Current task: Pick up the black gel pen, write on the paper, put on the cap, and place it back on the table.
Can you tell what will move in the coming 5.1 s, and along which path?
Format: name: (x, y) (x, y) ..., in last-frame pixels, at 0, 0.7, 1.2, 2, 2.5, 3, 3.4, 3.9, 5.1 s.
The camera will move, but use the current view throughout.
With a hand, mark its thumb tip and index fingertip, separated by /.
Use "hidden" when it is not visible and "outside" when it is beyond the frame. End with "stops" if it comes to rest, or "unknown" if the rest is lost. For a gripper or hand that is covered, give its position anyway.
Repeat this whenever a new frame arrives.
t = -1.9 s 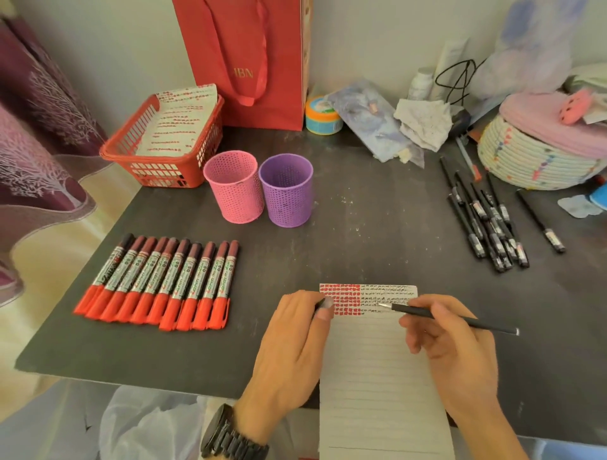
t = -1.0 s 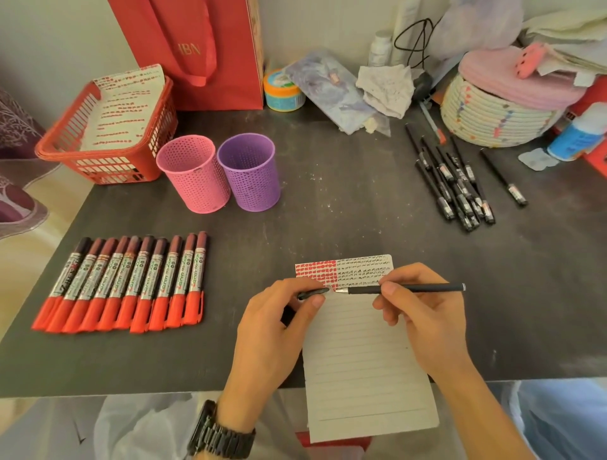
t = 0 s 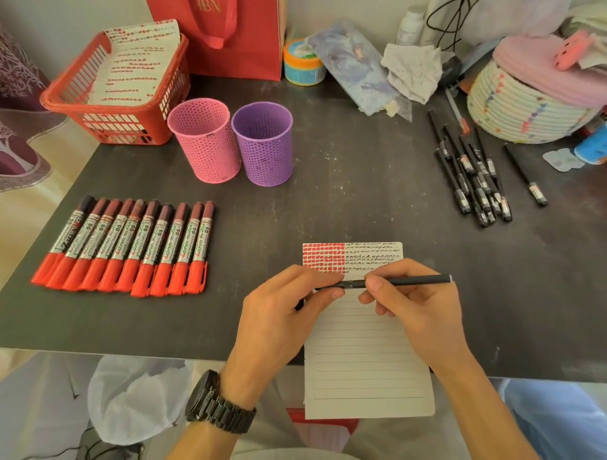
black gel pen: (387, 282) (382, 290) (424, 255) (457, 280) (457, 285) (447, 282) stops
black gel pen: (452, 181) (452, 181) (452, 181) (452, 181) (452, 181) (454, 183) (452, 184) (431, 224) (401, 338)
left hand: (336, 287)/(338, 271) (342, 295)/(345, 277) (333, 292)/(328, 262) (322, 284)/(319, 262) (323, 285)/(320, 263) (321, 280)/(319, 255) (321, 280)/(320, 252) (323, 279)/(327, 253) (353, 340)/(360, 331)
right hand: (369, 277)/(366, 274) (362, 284)/(359, 281) (417, 241)/(403, 250) (430, 260)/(445, 256) (440, 259)/(447, 263) (449, 163)/(461, 164) (445, 161)/(460, 168) (447, 205)/(445, 224) (369, 337)/(356, 335)

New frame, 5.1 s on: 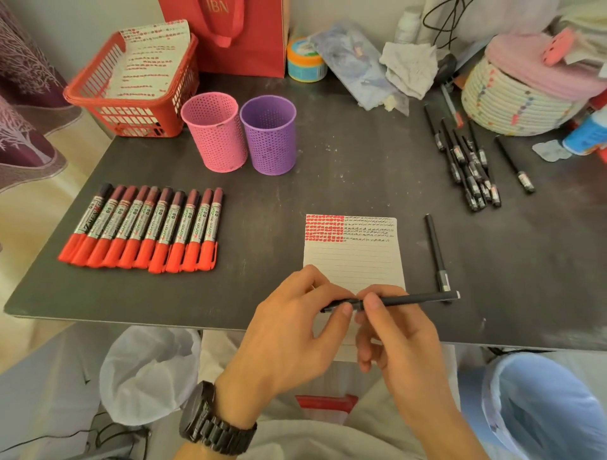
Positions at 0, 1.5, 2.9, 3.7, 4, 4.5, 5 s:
black gel pen: (394, 301) (395, 236) (394, 236) (430, 294) (407, 305) (393, 307) (388, 305)
left hand: (351, 303)/(358, 298) (340, 275)/(328, 237) (340, 277)/(328, 238) (296, 266)/(303, 277) (311, 308)/(313, 283) (308, 307)/(309, 286) (310, 311)/(312, 288)
right hand: (365, 298)/(354, 299) (362, 229)/(372, 249) (362, 236)/(372, 251) (413, 283)/(397, 282) (398, 303)/(378, 296) (383, 301)/(372, 299) (382, 297)/(366, 295)

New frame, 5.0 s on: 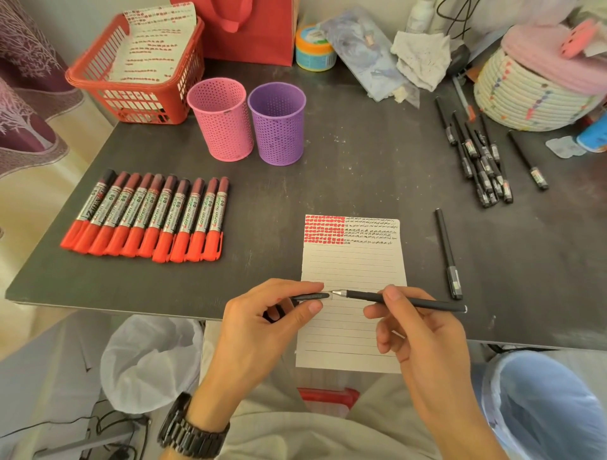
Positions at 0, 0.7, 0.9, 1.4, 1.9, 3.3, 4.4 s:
black gel pen: (399, 301) (379, 301) (373, 303) (370, 293) (510, 233) (462, 249) (459, 249)
left hand: (318, 304)/(320, 281) (323, 307)/(325, 286) (327, 311)/(329, 290) (331, 306)/(330, 278) (320, 251)/(325, 213) (320, 249)/(324, 227) (320, 247)/(325, 228)
right hand: (394, 291)/(376, 290) (369, 291)/(367, 295) (363, 294)/(352, 299) (347, 292)/(340, 292) (475, 246)/(472, 249) (456, 244)/(459, 246) (453, 244)/(458, 246)

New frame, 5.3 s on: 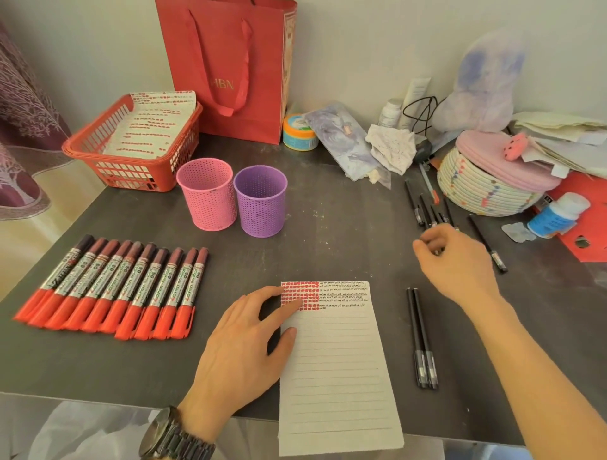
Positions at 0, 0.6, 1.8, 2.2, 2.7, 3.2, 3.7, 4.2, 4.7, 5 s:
black gel pen: (414, 204) (410, 201) (347, 342) (359, 343) (423, 319) (373, 286) stops
left hand: (293, 329)/(298, 299) (287, 320)/(292, 295) (333, 353)/(346, 349) (344, 345)/(295, 368) (336, 318)/(313, 302) (320, 321)/(298, 300) stops
right hand: (415, 241)/(420, 241) (416, 216)/(433, 207) (361, 357)/(356, 351) (347, 327)/(332, 336) (404, 284)/(391, 304) (343, 269)/(351, 300) (344, 276)/(349, 299) stops

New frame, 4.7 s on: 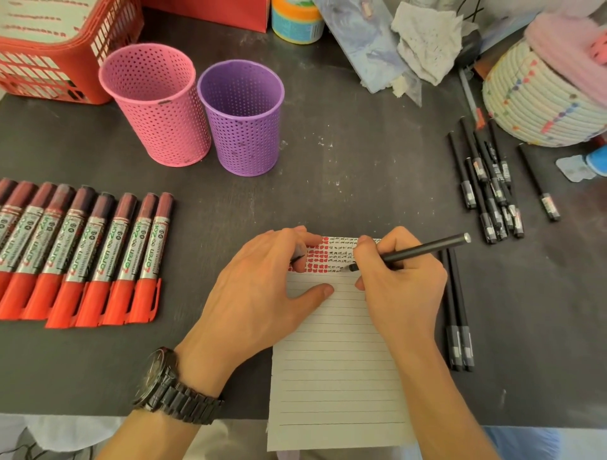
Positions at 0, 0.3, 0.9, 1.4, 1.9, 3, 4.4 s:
black gel pen: (405, 253) (406, 253) (422, 252) (452, 315) (430, 368) (381, 391) (485, 291)
left hand: (332, 293)/(302, 274) (332, 292)/(301, 271) (332, 293)/(300, 276) (288, 296)/(294, 306) (278, 403)/(295, 392) (330, 450)/(334, 414) (293, 303)/(286, 255)
right hand: (364, 238)/(372, 266) (366, 238)/(373, 267) (380, 227)/(387, 262) (443, 313)/(419, 312) (452, 425)/(413, 397) outside/(359, 427) (486, 308)/(503, 289)

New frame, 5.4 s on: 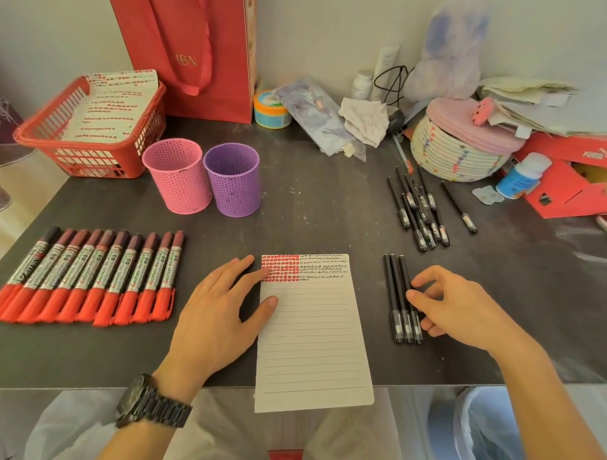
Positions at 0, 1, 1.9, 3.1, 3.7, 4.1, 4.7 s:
black gel pen: (398, 203) (398, 203) (391, 198) (340, 296) (364, 292) (349, 270) (348, 275)
left hand: (275, 298)/(268, 267) (275, 297)/(268, 266) (271, 297)/(268, 265) (303, 291)/(301, 326) (301, 288)/(294, 270) (297, 311)/(286, 285) (296, 310)/(284, 285)
right hand: (405, 290)/(408, 286) (404, 289)/(410, 288) (394, 208)/(411, 208) (308, 295)/(307, 303) (342, 284)/(331, 287) (308, 254)/(319, 271) (317, 270)/(324, 291)

